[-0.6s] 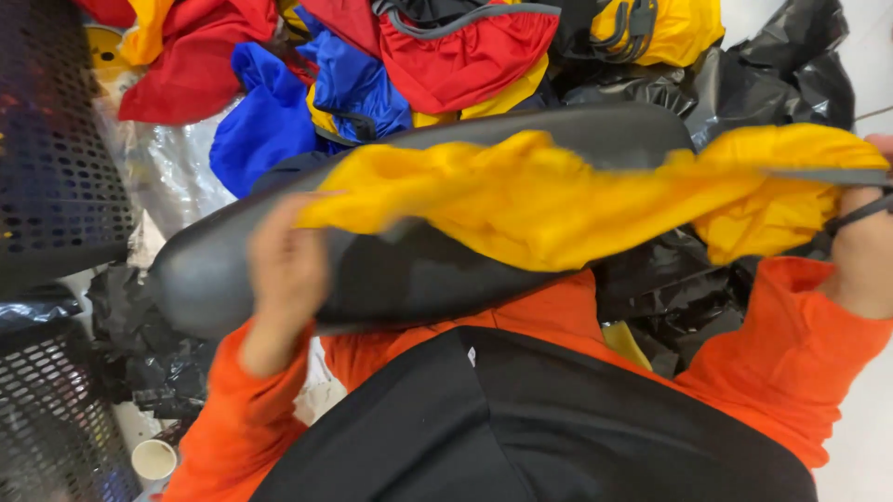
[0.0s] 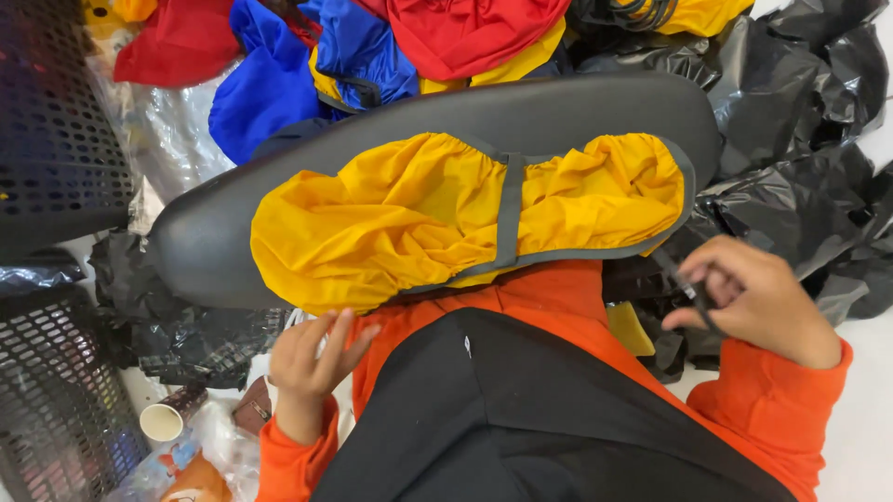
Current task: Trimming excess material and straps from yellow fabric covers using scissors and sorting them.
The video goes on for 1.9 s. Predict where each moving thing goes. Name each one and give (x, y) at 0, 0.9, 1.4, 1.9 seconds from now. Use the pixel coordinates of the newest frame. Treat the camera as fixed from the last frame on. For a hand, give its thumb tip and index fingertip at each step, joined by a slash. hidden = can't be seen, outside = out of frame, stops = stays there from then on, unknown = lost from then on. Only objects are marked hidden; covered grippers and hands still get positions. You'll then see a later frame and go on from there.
yellow fabric cover with gray trim: (460, 216) (460, 216) (463, 239) (469, 189)
black-handled scissors: (691, 290) (548, 298) (546, 313) (546, 313)
left hand: (365, 317)/(342, 310) (319, 267)/(284, 258) (351, 353)/(345, 340) (280, 299)/(252, 269)
right hand: (671, 329)/(685, 275) (560, 310)/(558, 304) (642, 245)/(651, 195) (831, 205)/(890, 137)

